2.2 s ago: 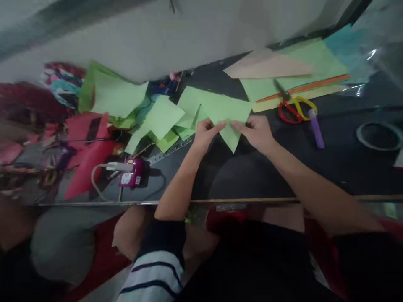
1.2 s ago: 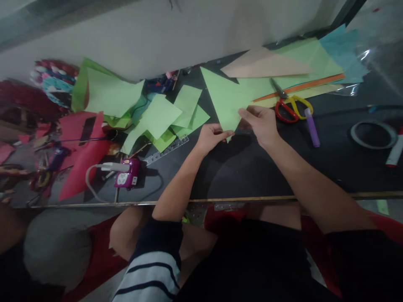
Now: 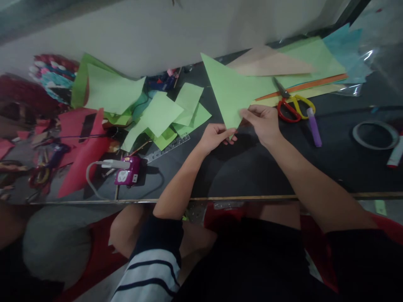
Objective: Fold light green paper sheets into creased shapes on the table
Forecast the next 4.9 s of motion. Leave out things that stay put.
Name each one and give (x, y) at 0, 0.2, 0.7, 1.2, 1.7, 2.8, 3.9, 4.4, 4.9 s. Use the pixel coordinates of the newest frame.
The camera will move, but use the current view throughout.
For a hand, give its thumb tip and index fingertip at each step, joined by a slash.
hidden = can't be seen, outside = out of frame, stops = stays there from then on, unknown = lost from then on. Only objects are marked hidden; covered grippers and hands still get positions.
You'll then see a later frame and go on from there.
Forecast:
light green folded paper sheet: (231, 92) (231, 93) (227, 99) (226, 99) (231, 93) (224, 122) (240, 108) (248, 114) (234, 99)
left hand: (241, 128)/(234, 136) (242, 129)/(233, 137) (236, 121)/(231, 129) (233, 118)/(226, 124) (225, 115)/(221, 118) (201, 98)/(205, 119) (204, 104)/(197, 114) (177, 88)/(197, 105) (229, 114)/(221, 126)
right hand: (235, 106)/(243, 116) (234, 107)/(243, 117) (228, 113)/(238, 120) (226, 114)/(236, 120) (228, 109)/(239, 119) (225, 137)/(235, 134) (252, 104)/(251, 109) (266, 105)/(270, 93) unknown

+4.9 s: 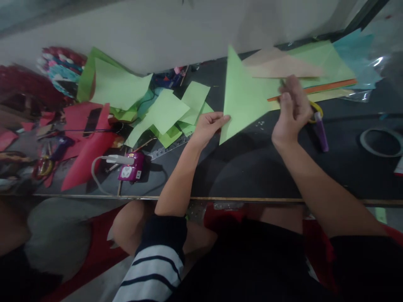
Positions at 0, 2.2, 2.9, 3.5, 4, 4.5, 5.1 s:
light green folded paper sheet: (242, 100) (236, 103) (227, 116) (229, 122) (231, 133) (236, 132) (243, 134)
left hand: (237, 114)/(228, 126) (228, 112)/(225, 115) (195, 96)/(221, 111) (219, 129)/(218, 127) (235, 124)/(225, 124) unknown

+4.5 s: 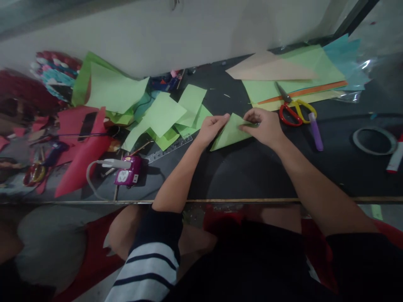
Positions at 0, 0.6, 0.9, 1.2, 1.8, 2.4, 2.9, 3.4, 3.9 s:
light green folded paper sheet: (232, 133) (239, 135) (240, 134) (240, 135) (240, 135) (239, 131) (236, 113) (231, 110) (236, 111)
right hand: (236, 128)/(242, 121) (238, 117)/(236, 120) (240, 119)/(236, 120) (237, 119)/(237, 119) (237, 117)/(237, 116) (240, 114)/(248, 103) (236, 116)/(234, 119) (239, 113)/(238, 115) (253, 104)/(245, 109)

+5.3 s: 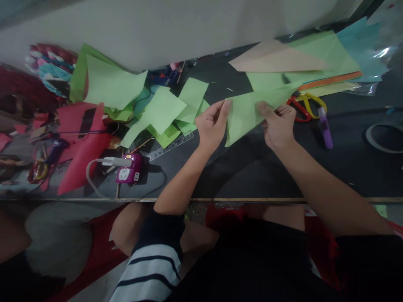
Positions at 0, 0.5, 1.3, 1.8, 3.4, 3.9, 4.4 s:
light green folded paper sheet: (247, 110) (247, 110) (241, 109) (243, 109) (241, 123) (221, 71) (225, 108)
left hand: (230, 101)/(230, 104) (228, 101)/(228, 108) (221, 98)/(222, 103) (222, 100)/(223, 104) (263, 95)/(259, 93) outside/(224, 23) unknown
right hand: (255, 101)/(257, 104) (254, 103)/(256, 105) (274, 86)/(264, 101) (283, 83)/(273, 89) (251, 97)/(253, 112) (229, 134)/(237, 133) (226, 120)/(234, 123)

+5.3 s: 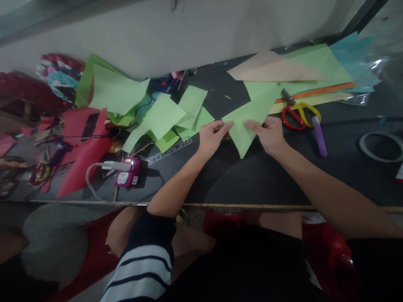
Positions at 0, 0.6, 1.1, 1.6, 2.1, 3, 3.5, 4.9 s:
light green folded paper sheet: (247, 120) (247, 119) (247, 120) (247, 120) (246, 121) (244, 131) (241, 122) (233, 104)
left hand: (237, 118)/(226, 133) (237, 116)/(226, 133) (232, 117)/(228, 114) (233, 124)/(229, 116) (232, 120)/(229, 117) (258, 112)/(244, 109) (250, 98)/(237, 103) (205, 91)/(203, 104)
right hand: (240, 122)/(243, 122) (241, 120)/(246, 125) (236, 122)/(244, 122) (241, 122)/(244, 121) (243, 120)/(244, 122) (237, 126)/(245, 131) (242, 115)/(259, 132) (232, 117)/(235, 127)

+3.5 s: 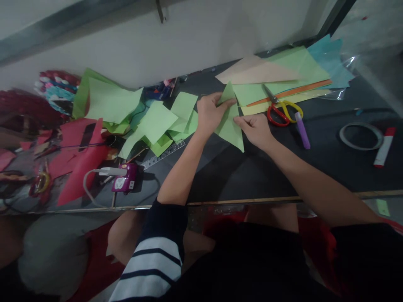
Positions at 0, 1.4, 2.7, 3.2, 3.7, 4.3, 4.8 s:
light green folded paper sheet: (229, 122) (221, 106) (229, 102) (218, 121) (216, 149) stops
left hand: (236, 100)/(224, 105) (194, 96)/(194, 108) (231, 121)/(228, 131) (177, 92)/(198, 106) unknown
right hand: (228, 116)/(246, 131) (219, 118)/(224, 128) (222, 121)/(231, 130) (221, 137)/(228, 142) (229, 155)/(233, 159) stops

